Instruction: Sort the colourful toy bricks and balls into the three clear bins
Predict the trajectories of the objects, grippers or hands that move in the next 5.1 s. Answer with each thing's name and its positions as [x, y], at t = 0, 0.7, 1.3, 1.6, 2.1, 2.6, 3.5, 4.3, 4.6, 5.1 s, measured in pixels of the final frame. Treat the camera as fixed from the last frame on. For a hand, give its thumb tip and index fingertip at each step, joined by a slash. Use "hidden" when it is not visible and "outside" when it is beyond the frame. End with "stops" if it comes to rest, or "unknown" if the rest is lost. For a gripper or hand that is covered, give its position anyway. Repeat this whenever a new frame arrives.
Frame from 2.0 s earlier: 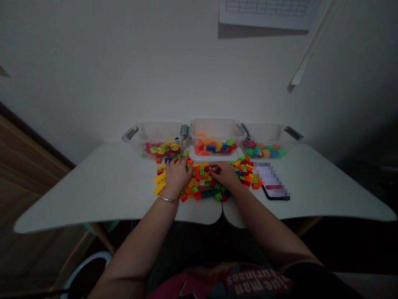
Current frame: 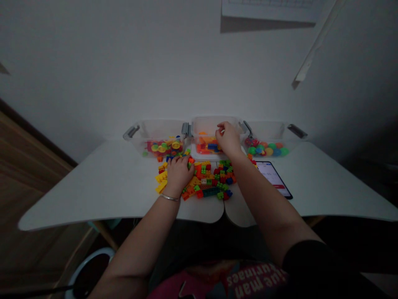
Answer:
bright orange brick: [192, 160] [192, 160] [193, 161] [197, 163] [197, 163] [199, 163] [228, 130] hidden hidden hidden
left hand: [192, 164]/[189, 156] [191, 165]/[188, 159] [192, 165]/[191, 157] [194, 168]/[197, 157] [196, 168]/[198, 157] [195, 167]/[197, 156] [196, 166]/[196, 161] stops
right hand: [219, 130]/[217, 127] [215, 134]/[212, 134] [201, 165]/[198, 159] [200, 165]/[198, 160] [199, 165]/[197, 162] [202, 165]/[200, 161] [235, 128]/[228, 127] [224, 133]/[221, 130] [234, 134]/[227, 132] [214, 169]/[212, 164]

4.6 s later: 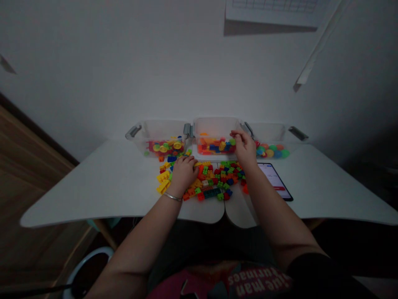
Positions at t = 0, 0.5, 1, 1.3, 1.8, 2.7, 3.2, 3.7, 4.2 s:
small red brick: hidden [217, 168] [217, 168] [219, 166] [221, 166] [236, 131] hidden hidden hidden
right hand: [237, 135]/[230, 133] [215, 169]/[213, 164] [216, 171]/[213, 167] [217, 169]/[215, 166] [218, 168]/[217, 167] [235, 132]/[232, 131] [229, 134]/[226, 139] [229, 138]/[226, 133] [212, 174]/[210, 173]

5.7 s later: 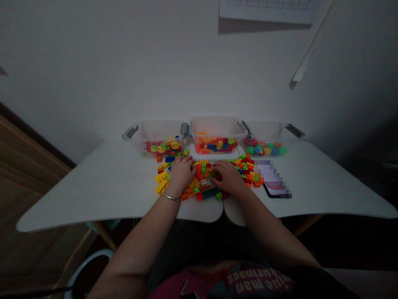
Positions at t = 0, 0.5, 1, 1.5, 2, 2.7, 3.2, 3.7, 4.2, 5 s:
small lime green brick: [213, 174] [212, 174] [216, 170] [218, 163] [231, 127] hidden hidden hidden hidden hidden
small white brick: [203, 182] [203, 182] [203, 182] [203, 182] [203, 182] [203, 182] [203, 182] [203, 182] [204, 180] [235, 129]
right hand: [213, 178]/[210, 171] [208, 179]/[207, 174] [212, 173]/[211, 169] [215, 167]/[213, 159] [231, 129]/[227, 124] [222, 135]/[219, 135] [213, 163]/[210, 159] [206, 183]/[204, 181] [208, 180]/[206, 181] [237, 133]/[236, 134]

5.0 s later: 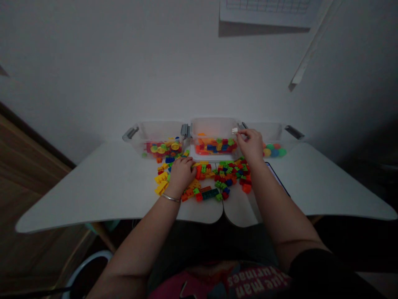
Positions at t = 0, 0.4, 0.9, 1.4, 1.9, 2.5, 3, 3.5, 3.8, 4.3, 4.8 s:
long dark green brick: [209, 194] [209, 194] [209, 194] [209, 194] [211, 189] [212, 183] [215, 178] [222, 173] [224, 166] [230, 127] [213, 141]
right hand: [238, 134]/[236, 135] [237, 135]/[235, 136] [232, 144]/[229, 140] [205, 198]/[201, 187] [207, 194]/[204, 185] [209, 187]/[207, 180] [213, 180]/[211, 174] [219, 174]/[214, 167] [223, 166]/[217, 160] [229, 127]/[227, 125] [216, 134]/[213, 133]

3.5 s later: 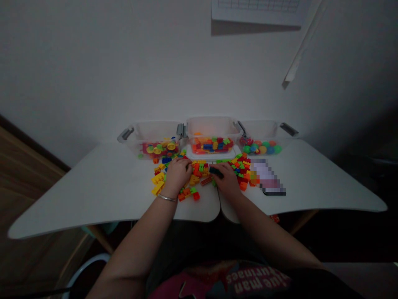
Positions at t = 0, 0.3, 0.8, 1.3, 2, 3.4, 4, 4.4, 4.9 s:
long dark green brick: [216, 172] [218, 165] [223, 126] [207, 140] [197, 145] stops
long tan brick: [206, 181] [206, 181] [206, 181] [206, 181] [206, 181] [206, 179] [212, 151] [208, 134] [205, 139]
right hand: [213, 173]/[208, 166] [217, 165]/[211, 159] [222, 127]/[220, 124] [210, 133]/[207, 132] [211, 142]/[208, 133] [203, 181]/[201, 178] [216, 152]/[213, 152] [214, 130]/[209, 133] [208, 136]/[207, 138]

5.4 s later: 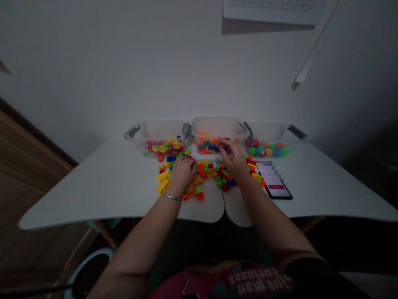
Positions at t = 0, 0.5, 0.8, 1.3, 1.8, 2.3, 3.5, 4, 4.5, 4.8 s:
small yellow-orange brick: hidden hidden hidden [215, 170] [216, 169] [236, 144] hidden hidden hidden hidden
right hand: [222, 149]/[217, 143] [212, 175]/[209, 173] [210, 176]/[209, 173] [211, 175]/[210, 175] [214, 172]/[211, 169] [235, 147]/[230, 142] [214, 146]/[210, 133] [211, 164]/[207, 156] [206, 179]/[204, 174] [206, 178]/[206, 175]

